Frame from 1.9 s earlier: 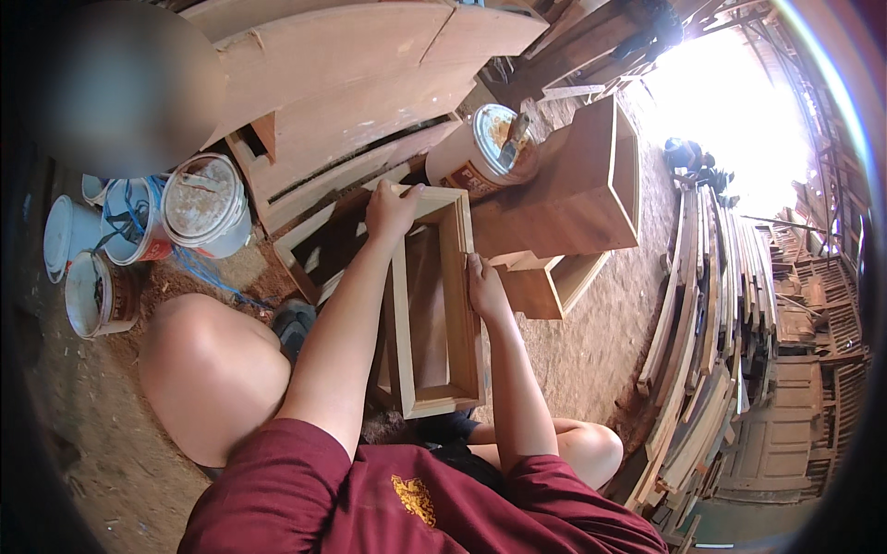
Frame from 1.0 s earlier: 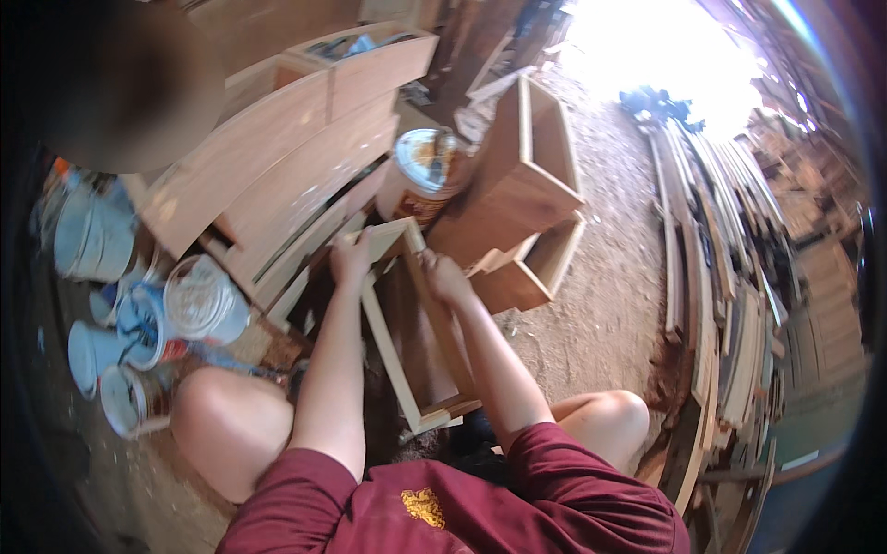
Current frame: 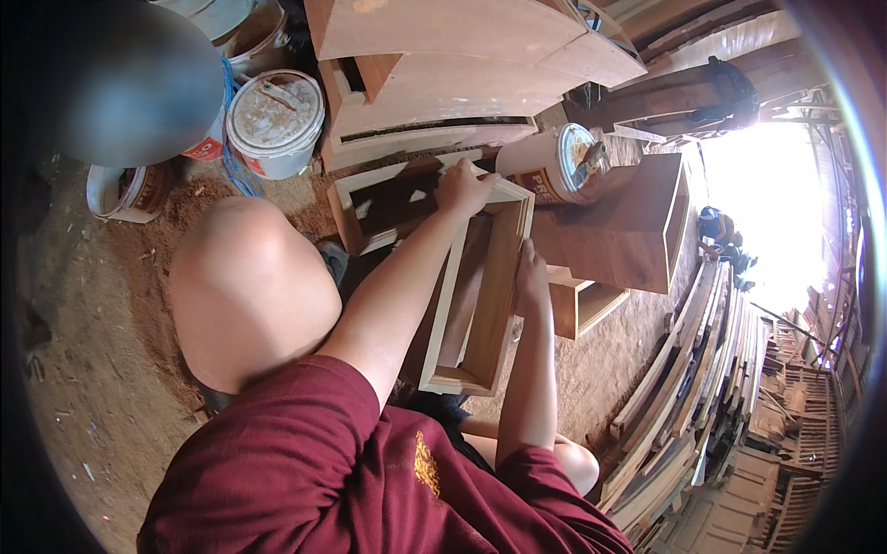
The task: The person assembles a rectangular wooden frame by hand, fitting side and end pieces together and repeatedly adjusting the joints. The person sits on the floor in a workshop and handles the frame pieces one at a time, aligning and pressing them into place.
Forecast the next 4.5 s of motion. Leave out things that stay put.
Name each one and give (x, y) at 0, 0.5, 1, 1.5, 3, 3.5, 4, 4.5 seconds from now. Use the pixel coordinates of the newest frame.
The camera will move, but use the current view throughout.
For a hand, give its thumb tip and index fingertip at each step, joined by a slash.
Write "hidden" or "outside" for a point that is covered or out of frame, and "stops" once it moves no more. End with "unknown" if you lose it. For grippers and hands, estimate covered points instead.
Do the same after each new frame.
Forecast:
left hand: (499, 178)/(469, 171) (506, 181)/(476, 172) (507, 180)/(477, 171) (502, 180)/(473, 173) (511, 183)/(489, 182) (501, 179)/(471, 170) stops
right hand: (531, 238)/(513, 254) (542, 208)/(526, 224) (541, 211)/(525, 225) (531, 248)/(517, 261) (533, 227)/(521, 236) (535, 202)/(523, 222) (521, 244)/(513, 248) (519, 268)/(510, 268)

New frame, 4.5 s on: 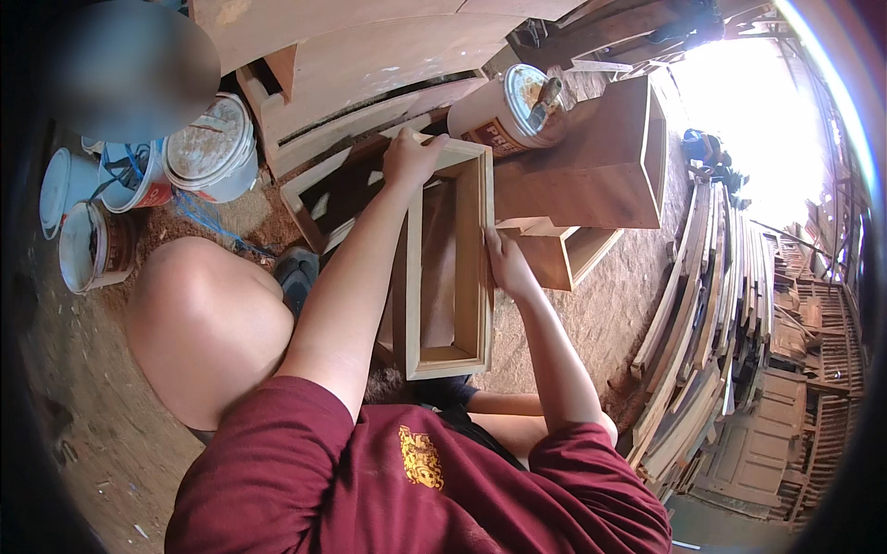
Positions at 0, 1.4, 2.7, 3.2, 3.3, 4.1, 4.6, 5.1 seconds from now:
right hand: (488, 225)/(482, 227) (484, 147)/(474, 172) (488, 150)/(483, 170) (486, 148)/(479, 165) (492, 141)/(486, 158) (486, 148)/(482, 167) stops

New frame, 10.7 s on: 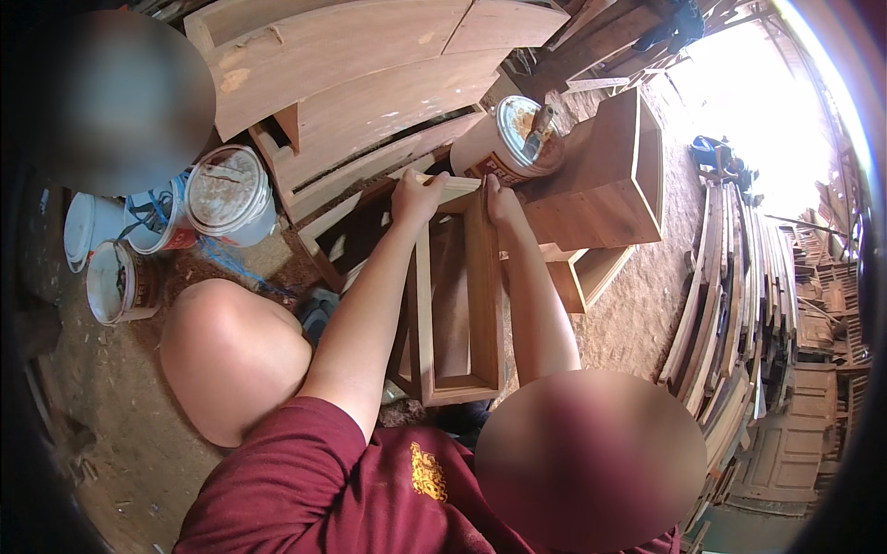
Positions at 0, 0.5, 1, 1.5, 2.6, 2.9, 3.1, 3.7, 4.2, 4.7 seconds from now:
right hand: (490, 173)/(492, 193) (493, 286)/(495, 288) (495, 372)/(493, 361) (490, 241)/(488, 259) (492, 172)/(494, 194) (483, 187)/(485, 211) (491, 165)/(490, 189) (491, 169)/(488, 192) (484, 181)/(479, 204) (481, 197)/(472, 216)

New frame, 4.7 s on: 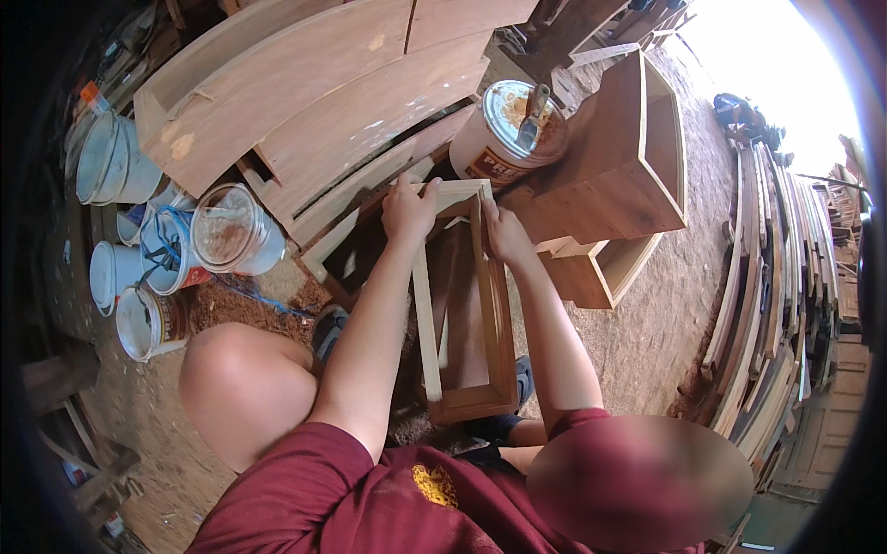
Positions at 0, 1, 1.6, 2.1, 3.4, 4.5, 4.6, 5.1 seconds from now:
right hand: (487, 196)/(483, 216) (497, 268)/(501, 258) (517, 361)/(523, 358) (522, 359)/(518, 342) (502, 188)/(493, 206) (506, 365)/(518, 346) (508, 346)/(517, 328) (489, 159)/(479, 178)

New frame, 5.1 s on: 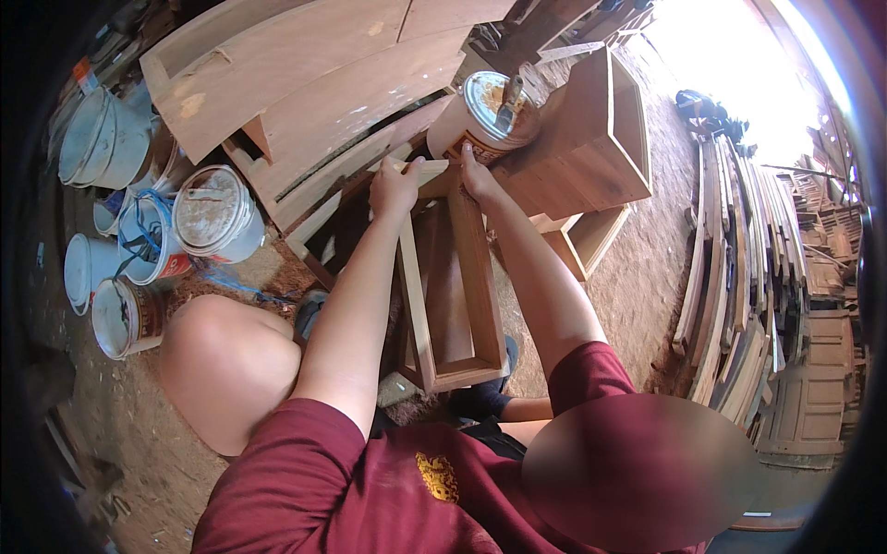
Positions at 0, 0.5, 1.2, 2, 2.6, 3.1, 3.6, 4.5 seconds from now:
right hand: (467, 145)/(455, 164) (475, 277)/(495, 257) (492, 303)/(492, 290) (466, 233)/(485, 229) (484, 288)/(488, 279) (455, 149)/(464, 171) (475, 336)/(505, 309) (494, 376)/(505, 348)

